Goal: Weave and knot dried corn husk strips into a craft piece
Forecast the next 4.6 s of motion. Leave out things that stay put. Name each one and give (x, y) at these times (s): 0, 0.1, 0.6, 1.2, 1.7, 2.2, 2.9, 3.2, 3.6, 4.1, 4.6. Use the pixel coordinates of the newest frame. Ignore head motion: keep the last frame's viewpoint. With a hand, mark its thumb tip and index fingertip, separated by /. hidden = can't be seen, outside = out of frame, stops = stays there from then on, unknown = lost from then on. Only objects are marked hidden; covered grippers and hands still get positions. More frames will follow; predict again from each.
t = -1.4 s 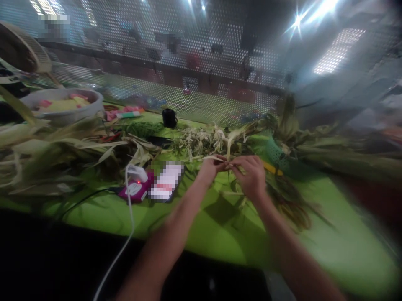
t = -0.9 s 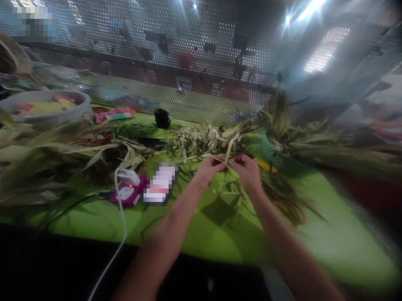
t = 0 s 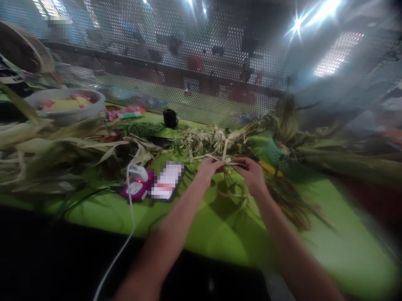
knotted corn husk strips: (225, 161) (225, 160) (224, 162) (225, 162) (226, 163) (225, 164) (230, 165) (230, 164) (232, 164) stops
left hand: (227, 161)/(222, 160) (227, 161)/(222, 161) (226, 162)/(222, 162) (226, 163)/(222, 163) (226, 164)/(223, 163) (227, 166)/(225, 164) (233, 172)/(235, 170) (233, 169)/(236, 168) (234, 167)/(233, 165) stops

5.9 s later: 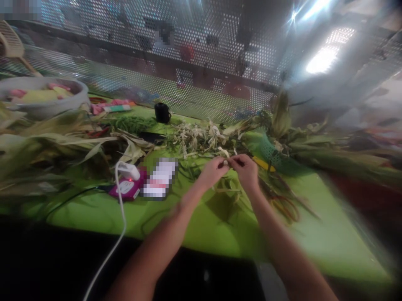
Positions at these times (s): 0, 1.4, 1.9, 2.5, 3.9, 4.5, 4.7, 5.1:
right hand: (230, 159)/(229, 161) (230, 161)/(235, 162) (234, 157)/(236, 158) (238, 156)/(238, 157) (232, 164)/(231, 168) (231, 164)/(230, 168) (228, 166)/(226, 169) (230, 167)/(223, 166)

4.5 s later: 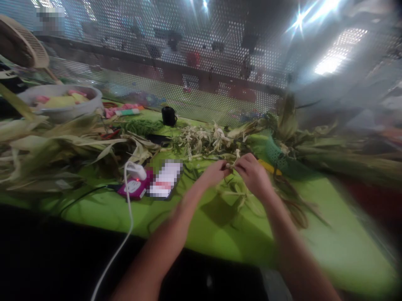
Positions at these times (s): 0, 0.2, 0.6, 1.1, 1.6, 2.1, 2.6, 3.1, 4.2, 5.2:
knotted corn husk strips: (231, 165) (230, 166) (230, 165) (231, 161) (224, 158) (219, 158) (220, 159) (222, 159) (230, 161) (237, 166)
left hand: (232, 171)/(229, 173) (232, 173)/(230, 174) (231, 174)/(230, 176) (235, 167)/(232, 170) (229, 162)/(227, 165) (221, 153)/(219, 156) (223, 154)/(219, 159) (223, 153)/(222, 157) (234, 162)/(233, 166) (244, 175)/(242, 179)
right hand: (235, 166)/(234, 170) (233, 168)/(231, 171) (234, 170)/(228, 168) (238, 164)/(234, 158) (232, 167)/(227, 160) (220, 167)/(218, 165) (224, 168)/(221, 169) (225, 170)/(227, 170) (236, 160)/(235, 163) (234, 154)/(237, 157)

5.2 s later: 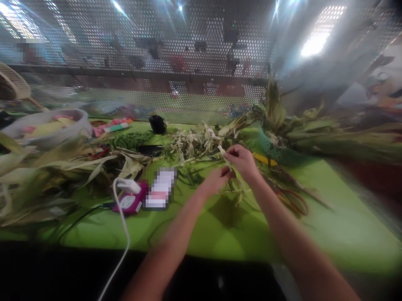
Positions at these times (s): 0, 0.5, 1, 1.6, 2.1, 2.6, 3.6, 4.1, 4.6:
knotted corn husk strips: (229, 164) (214, 155) (215, 155) (215, 156) (217, 156) (218, 152) (224, 157) (227, 159) (217, 156)
left hand: (236, 172)/(235, 176) (214, 154)/(216, 157) (214, 154)/(217, 155) (214, 154)/(216, 156) (214, 154)/(216, 155) (198, 148)/(202, 148) (226, 163)/(231, 161) (228, 166)/(229, 169) (218, 158)/(220, 154)
right hand: (223, 153)/(227, 155) (221, 158)/(226, 164) (225, 152)/(228, 151) (218, 160)/(220, 160) (220, 153)/(222, 157) (225, 152)/(227, 155) (226, 153)/(228, 156) (227, 151)/(230, 154) (219, 159)/(223, 161)

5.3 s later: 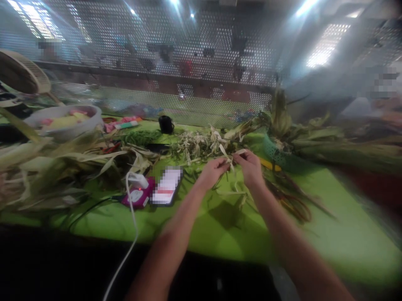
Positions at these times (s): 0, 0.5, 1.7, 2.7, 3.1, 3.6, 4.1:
knotted corn husk strips: (229, 161) (225, 156) (225, 160) (224, 160) (222, 162) (222, 161) (219, 160)
left hand: (232, 165)/(233, 168) (225, 157)/(225, 157) (227, 165)/(224, 164) (226, 160)/(225, 162) (222, 158)/(223, 162) (222, 159)/(224, 160) (222, 159)/(218, 160)
right hand: (233, 154)/(236, 158) (230, 158)/(231, 162) (227, 159)/(227, 161) (229, 161)/(230, 159) (232, 159)/(228, 159) (231, 160)/(232, 160) (225, 168)/(221, 164)

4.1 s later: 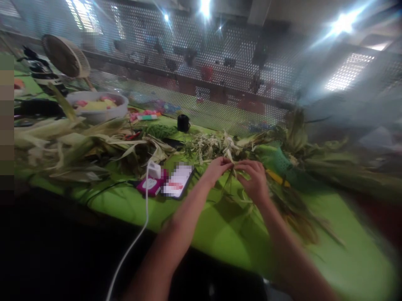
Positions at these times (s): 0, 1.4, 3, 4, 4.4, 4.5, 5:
knotted corn husk strips: (232, 165) (240, 165) (239, 156) (231, 168) hidden hidden hidden
pale corn husk strip: hidden hidden hidden hidden (237, 165) (239, 165) (248, 163)
left hand: (236, 164)/(231, 165) (240, 170)/(240, 168) (229, 153)/(230, 147) (233, 174)/(231, 177) (228, 189)/(227, 189) (230, 183)/(229, 179) (253, 162)/(251, 160)
right hand: (237, 173)/(234, 169) (242, 163)/(244, 162) (249, 148)/(255, 153) (258, 152)/(256, 155) (245, 172)/(243, 171) (247, 171)/(245, 171) (256, 168)/(255, 168)

